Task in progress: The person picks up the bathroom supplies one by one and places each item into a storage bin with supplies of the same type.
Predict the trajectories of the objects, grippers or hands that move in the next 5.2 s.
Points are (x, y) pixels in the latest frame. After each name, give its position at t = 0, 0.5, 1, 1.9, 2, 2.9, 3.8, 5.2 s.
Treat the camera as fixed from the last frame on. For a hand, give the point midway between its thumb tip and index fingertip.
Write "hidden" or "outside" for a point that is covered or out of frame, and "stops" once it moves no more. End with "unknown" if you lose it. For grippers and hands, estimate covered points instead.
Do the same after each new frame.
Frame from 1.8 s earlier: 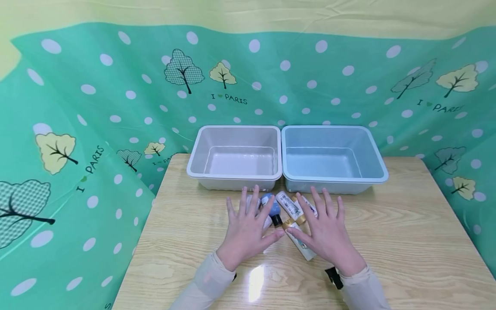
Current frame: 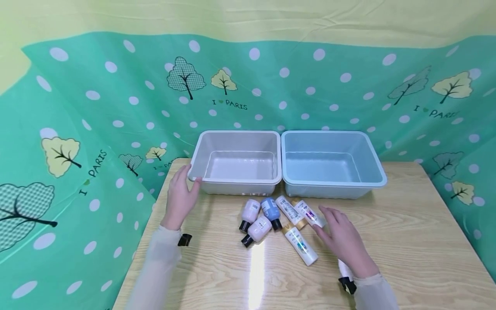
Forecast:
white gold-capped bottle with purple label: (308, 214) (308, 214) (308, 213) (310, 215) (309, 216) (303, 214) (269, 158) (234, 151)
right hand: (316, 218) (316, 220) (314, 221) (314, 221) (315, 221) (316, 214) (283, 156) (239, 144)

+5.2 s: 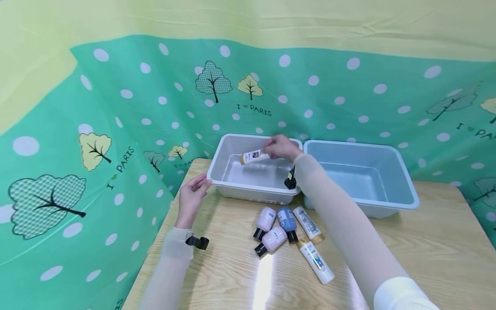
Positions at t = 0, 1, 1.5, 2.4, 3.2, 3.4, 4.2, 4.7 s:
white gold-capped bottle with purple label: (255, 157) (262, 175) stops
right hand: (260, 150) (266, 145) (298, 177) (316, 225) (312, 231) (311, 232) (315, 230) (322, 228)

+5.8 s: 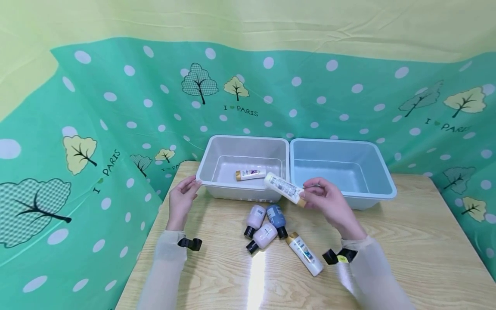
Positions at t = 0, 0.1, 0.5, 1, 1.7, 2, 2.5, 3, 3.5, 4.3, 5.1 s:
white gold-capped bottle with gray print: (285, 189) (280, 178) (261, 153) (244, 143) (248, 166) (249, 165) (262, 183) stops
right hand: (300, 191) (295, 180) (275, 150) (254, 138) (249, 154) (251, 151) (251, 146) (264, 158) (292, 198) (307, 236) (302, 248)

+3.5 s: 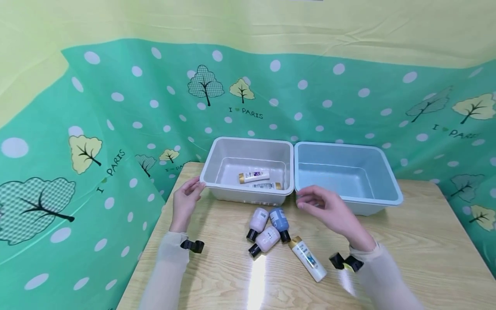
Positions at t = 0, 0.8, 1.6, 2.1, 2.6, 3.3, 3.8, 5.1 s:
white gold-capped bottle with teal label: (308, 259) (308, 259) (308, 260) (307, 259) (308, 260) (309, 258) (306, 243) (266, 141)
right hand: (296, 202) (311, 241) (305, 253) (303, 254) (303, 255) (304, 251) (303, 236) (263, 135)

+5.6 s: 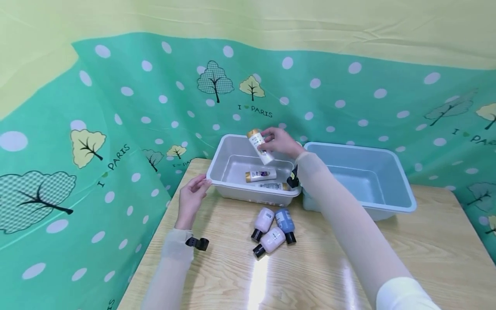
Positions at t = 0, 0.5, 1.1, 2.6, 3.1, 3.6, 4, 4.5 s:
white gold-capped bottle with teal label: (260, 147) (261, 168) (242, 181) stops
left hand: (204, 177) (205, 178) (204, 178) (204, 178) (205, 186) (223, 200) (235, 205) (244, 210)
right hand: (257, 141) (258, 155) (256, 147) (301, 200) (316, 216) (347, 214) (383, 208) (416, 202)

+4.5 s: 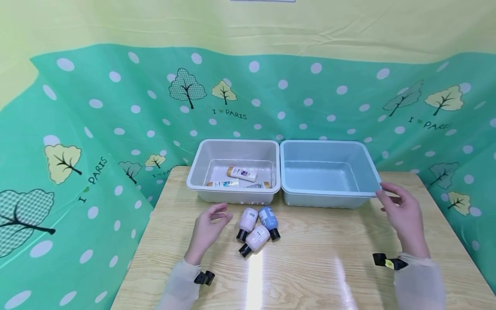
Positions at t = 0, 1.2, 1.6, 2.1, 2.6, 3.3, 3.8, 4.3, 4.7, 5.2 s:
pale pink bottle with black cap: (247, 223) (247, 223) (247, 223) (247, 222) (244, 221) (254, 218) (269, 192) (295, 155) (316, 148) (322, 157)
left hand: (226, 211) (238, 216) (243, 218) (244, 220) (238, 218) (248, 214) (264, 187) (292, 151) (315, 143) (322, 154)

